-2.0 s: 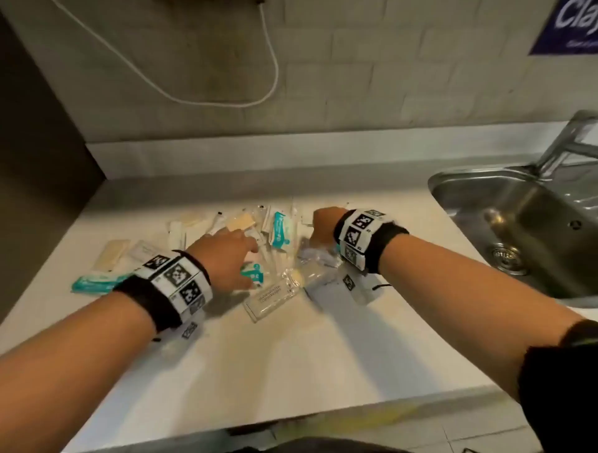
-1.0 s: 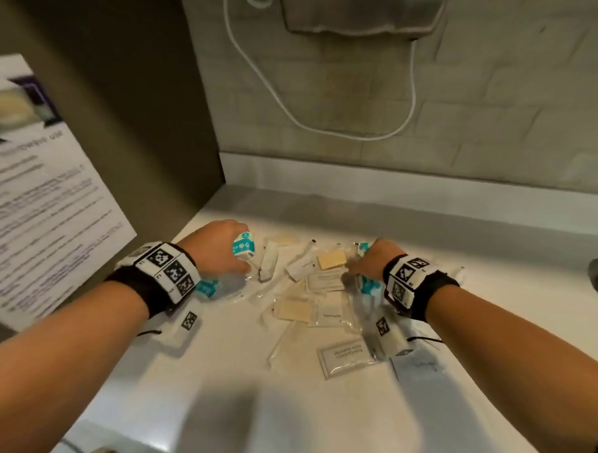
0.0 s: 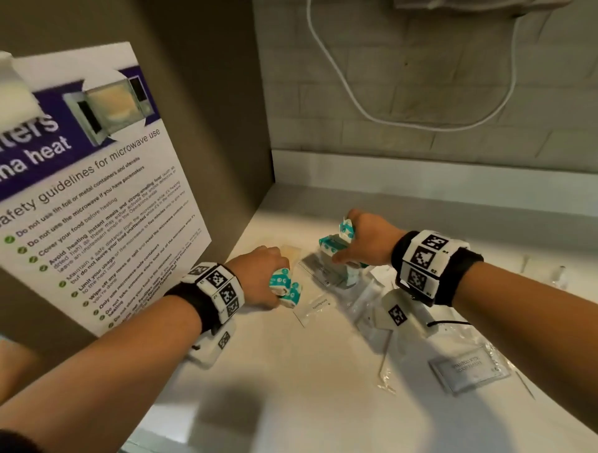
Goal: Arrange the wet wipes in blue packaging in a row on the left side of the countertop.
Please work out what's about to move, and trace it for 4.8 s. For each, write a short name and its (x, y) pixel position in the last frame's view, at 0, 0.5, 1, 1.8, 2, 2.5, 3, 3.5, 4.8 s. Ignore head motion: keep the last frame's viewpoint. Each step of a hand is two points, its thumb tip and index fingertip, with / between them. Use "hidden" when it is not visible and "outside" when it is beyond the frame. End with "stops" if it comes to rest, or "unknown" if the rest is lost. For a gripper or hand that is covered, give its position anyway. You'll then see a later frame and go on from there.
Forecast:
blue wet wipe packet: (291, 294) (268, 287) (262, 310) (262, 310) (265, 309) (257, 285) stops
blue wet wipe packet: (280, 280) (264, 279) (275, 271) (262, 288) (268, 280) (266, 273) (269, 262) (267, 267) (267, 267)
blue wet wipe packet: (331, 246) (317, 240) (327, 238) (322, 235) (293, 242) (277, 252) (282, 255) (277, 255) (277, 255)
blue wet wipe packet: (348, 229) (331, 226) (342, 223) (334, 220) (303, 224) (287, 227) (293, 220) (297, 219) (284, 241)
blue wet wipe packet: (348, 266) (342, 270) (344, 269) (353, 263) (353, 263) (353, 263) (353, 263) (353, 263) (289, 222)
clear cotton swab packs: (292, 254) (292, 254) (288, 264) (322, 279) stops
left hand: (280, 304)/(287, 275) (265, 304)/(267, 272) (293, 282)/(291, 254) (303, 290)/(300, 250) (263, 325)/(274, 264) (262, 302)/(270, 259) (285, 267)/(281, 245) (288, 217)/(287, 203) (266, 233)/(265, 214)
right hand: (330, 258)/(342, 225) (313, 255)/(327, 222) (325, 254)/(336, 220) (322, 252)/(331, 218) (296, 256)/(300, 223) (280, 255)/(281, 225) (286, 245)/(293, 211) (295, 241)/(291, 215) (297, 218)/(294, 214)

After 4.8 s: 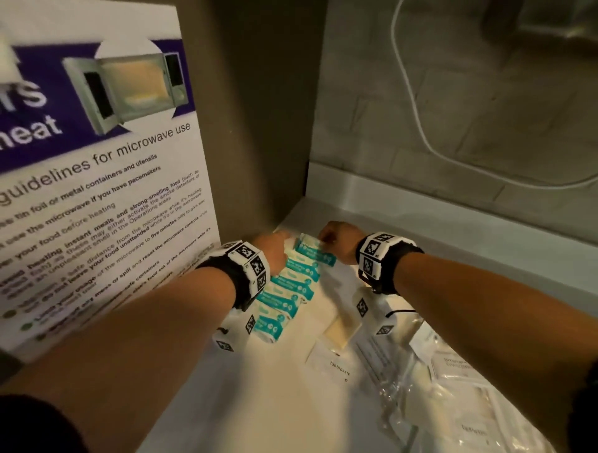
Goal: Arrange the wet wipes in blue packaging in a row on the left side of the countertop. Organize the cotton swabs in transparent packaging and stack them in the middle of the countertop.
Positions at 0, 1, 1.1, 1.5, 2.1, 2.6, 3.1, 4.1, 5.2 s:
blue wet wipe packet: (268, 324) (268, 324) (268, 324) (268, 324) (268, 324) (262, 332) (261, 328) (242, 310) (242, 310)
blue wet wipe packet: (278, 303) (278, 303) (278, 303) (279, 310) (279, 305) (269, 302) (262, 292) stops
blue wet wipe packet: (292, 285) (299, 290) (298, 290) (288, 287) (278, 279) stops
blue wet wipe packet: (303, 268) (296, 268) (296, 268) (281, 264) (291, 263) stops
blue wet wipe packet: (315, 250) (294, 249) (293, 249) (305, 251) stops
clear cotton swab packs: (342, 330) (342, 330) (342, 330) hidden hidden hidden hidden (352, 320) (438, 334)
clear cotton swab pack: (425, 406) (425, 406) (425, 406) (425, 406) (425, 406) (425, 406) (425, 406) (425, 406) (445, 414)
left hand: (284, 256)/(288, 232) (290, 286)/(300, 266) (290, 286)/(300, 266) (276, 295)/(269, 280) (271, 303)/(267, 277) (262, 309)/(251, 286) (259, 311)/(247, 286) (348, 330)/(336, 307) (430, 319)/(442, 312)
right hand: (323, 246)/(320, 239) (302, 269)/(303, 260) (301, 270)/(301, 260) (295, 283)/(286, 274) (295, 294)/(277, 273) (284, 299)/(269, 284) (281, 319)/(263, 302) (377, 290)/(375, 276) (465, 442)/(452, 396)

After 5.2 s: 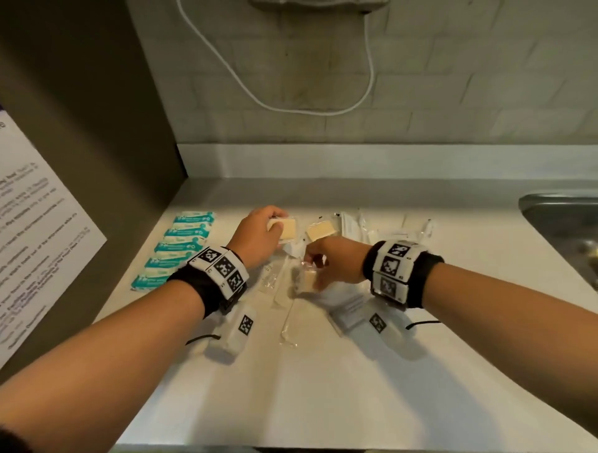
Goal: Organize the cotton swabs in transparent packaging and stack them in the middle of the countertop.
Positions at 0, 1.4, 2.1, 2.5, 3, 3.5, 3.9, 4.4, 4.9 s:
clear cotton swab packs: (283, 228) (377, 291) (403, 321) (409, 324) (414, 346) (416, 338) (369, 249) (264, 210) (250, 218)
clear cotton swab pack: (307, 278) (365, 292) hidden hidden hidden hidden hidden hidden hidden
left hand: (279, 222)/(288, 215) (372, 265)/(372, 264) (391, 333)/(384, 296) (401, 334)/(394, 315) (413, 371)/(402, 331) (414, 349)/(405, 330) (366, 268)/(348, 246) (260, 212)/(246, 205) (250, 217)/(232, 202)
right hand: (315, 285)/(307, 264) (386, 297)/(381, 270) (415, 326)/(406, 304) (415, 332)/(407, 313) (422, 368)/(404, 326) (428, 356)/(412, 327) (372, 266)/(375, 251) (270, 217)/(277, 200) (260, 224)/(269, 223)

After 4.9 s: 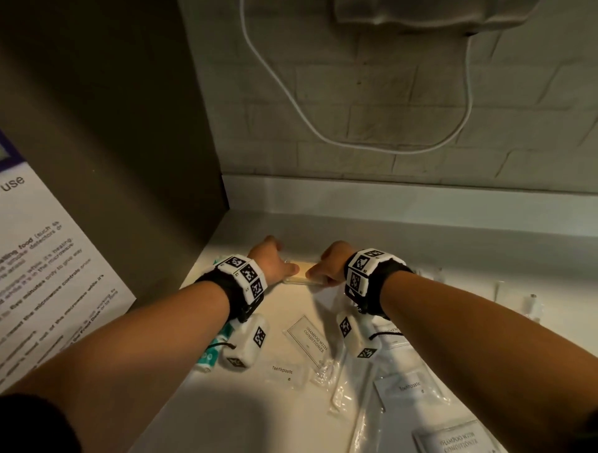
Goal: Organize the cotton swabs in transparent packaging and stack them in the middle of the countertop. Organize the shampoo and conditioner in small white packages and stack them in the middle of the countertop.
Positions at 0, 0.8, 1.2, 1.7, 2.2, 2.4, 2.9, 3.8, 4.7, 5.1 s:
white shampoo and conditioner sachets: (456, 439) (456, 439) (456, 439) (456, 439) (456, 439) (456, 439) (456, 439) (456, 439) outside outside
white shampoo sachet: (309, 340) (309, 340) (322, 339) (392, 304) (409, 329) (407, 324) (410, 315) (438, 300) (417, 352) hidden
white shampoo sachet: hidden hidden (419, 296) (443, 285) (496, 328) (509, 348) (504, 369) (474, 417) hidden hidden
white shampoo sachet: (522, 383) (522, 383) (522, 383) (522, 383) (522, 383) (522, 383) (539, 396) hidden hidden hidden
left hand: (298, 268)/(278, 247) (317, 322)/(306, 297) (328, 356)/(313, 324) (391, 304)/(385, 301) (405, 329)/(404, 318) (398, 325)/(398, 319) (401, 310)/(403, 318) (436, 314)/(428, 295) (408, 355)/(422, 338) (449, 410)/(457, 411)
right hand: (311, 281)/(320, 278) (390, 268)/(385, 263) (439, 320)/(427, 293) (466, 297)/(468, 297) (517, 328)/(533, 340) (538, 361)/(537, 358) (540, 396)/(515, 361) (524, 428)/(527, 418) outside/(451, 440) (472, 452)/(474, 419)

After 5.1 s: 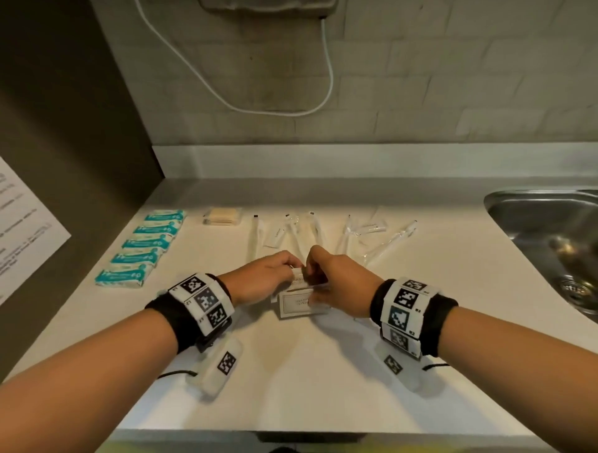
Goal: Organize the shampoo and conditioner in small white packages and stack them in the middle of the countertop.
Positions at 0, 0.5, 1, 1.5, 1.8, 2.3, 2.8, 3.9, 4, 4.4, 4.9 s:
white shampoo and conditioner sachets: (301, 300) (315, 311) (309, 311) (302, 250) (315, 250) (307, 240) (179, 216) (209, 242) (210, 244) (203, 265) (202, 266)
left hand: (296, 271)/(305, 274) (303, 317)/(312, 293) (303, 319)/(303, 290) (293, 252)/(295, 232) (307, 234)/(313, 224) (291, 225)/(299, 221) (164, 201)/(177, 200) (205, 226)/(214, 225) (208, 231)/(216, 228) (205, 264)/(208, 261) (194, 265)/(204, 251)
right hand: (311, 294)/(311, 274) (324, 322)/(327, 291) (322, 315)/(326, 310) (313, 253)/(314, 239) (322, 252)/(324, 239) (315, 242)/(312, 228) (198, 306)/(181, 275) (239, 261)/(251, 232) (215, 256)/(233, 223) (217, 271)/(226, 259) (218, 266)/(228, 261)

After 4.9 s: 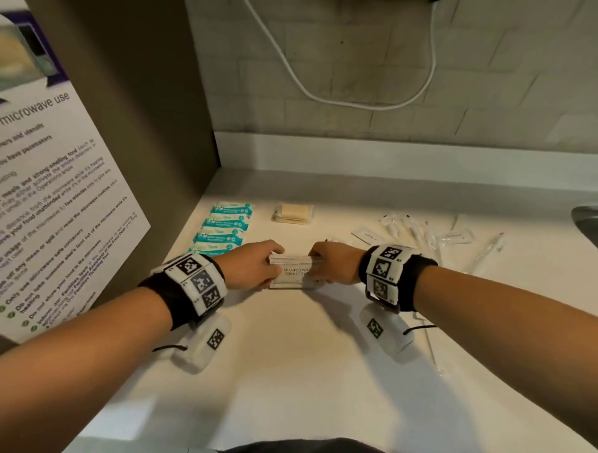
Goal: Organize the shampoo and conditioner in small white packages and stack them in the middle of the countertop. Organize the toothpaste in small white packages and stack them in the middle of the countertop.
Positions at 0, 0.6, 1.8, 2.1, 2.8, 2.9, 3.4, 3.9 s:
small white toothpaste packet: (456, 299) (456, 299) (456, 299) (456, 299) (515, 282) (511, 307) (519, 330) (503, 313)
small white toothpaste packet: (479, 326) (479, 326) (479, 326) (479, 326) (488, 333) (481, 334) (494, 337) (478, 301)
left hand: (282, 269)/(286, 252) (272, 261)/(269, 250) (393, 221)/(372, 217) (401, 241)/(374, 232) (446, 280)/(433, 257) (446, 307)/(430, 285) (458, 321)/(423, 304) (432, 292)/(418, 271)
right hand: (306, 272)/(312, 265) (297, 271)/(301, 272) (451, 232)/(439, 220) (447, 241)/(445, 232) (503, 333)/(472, 320) (502, 335)/(462, 320) (505, 338)/(509, 323) (483, 309)/(485, 290)

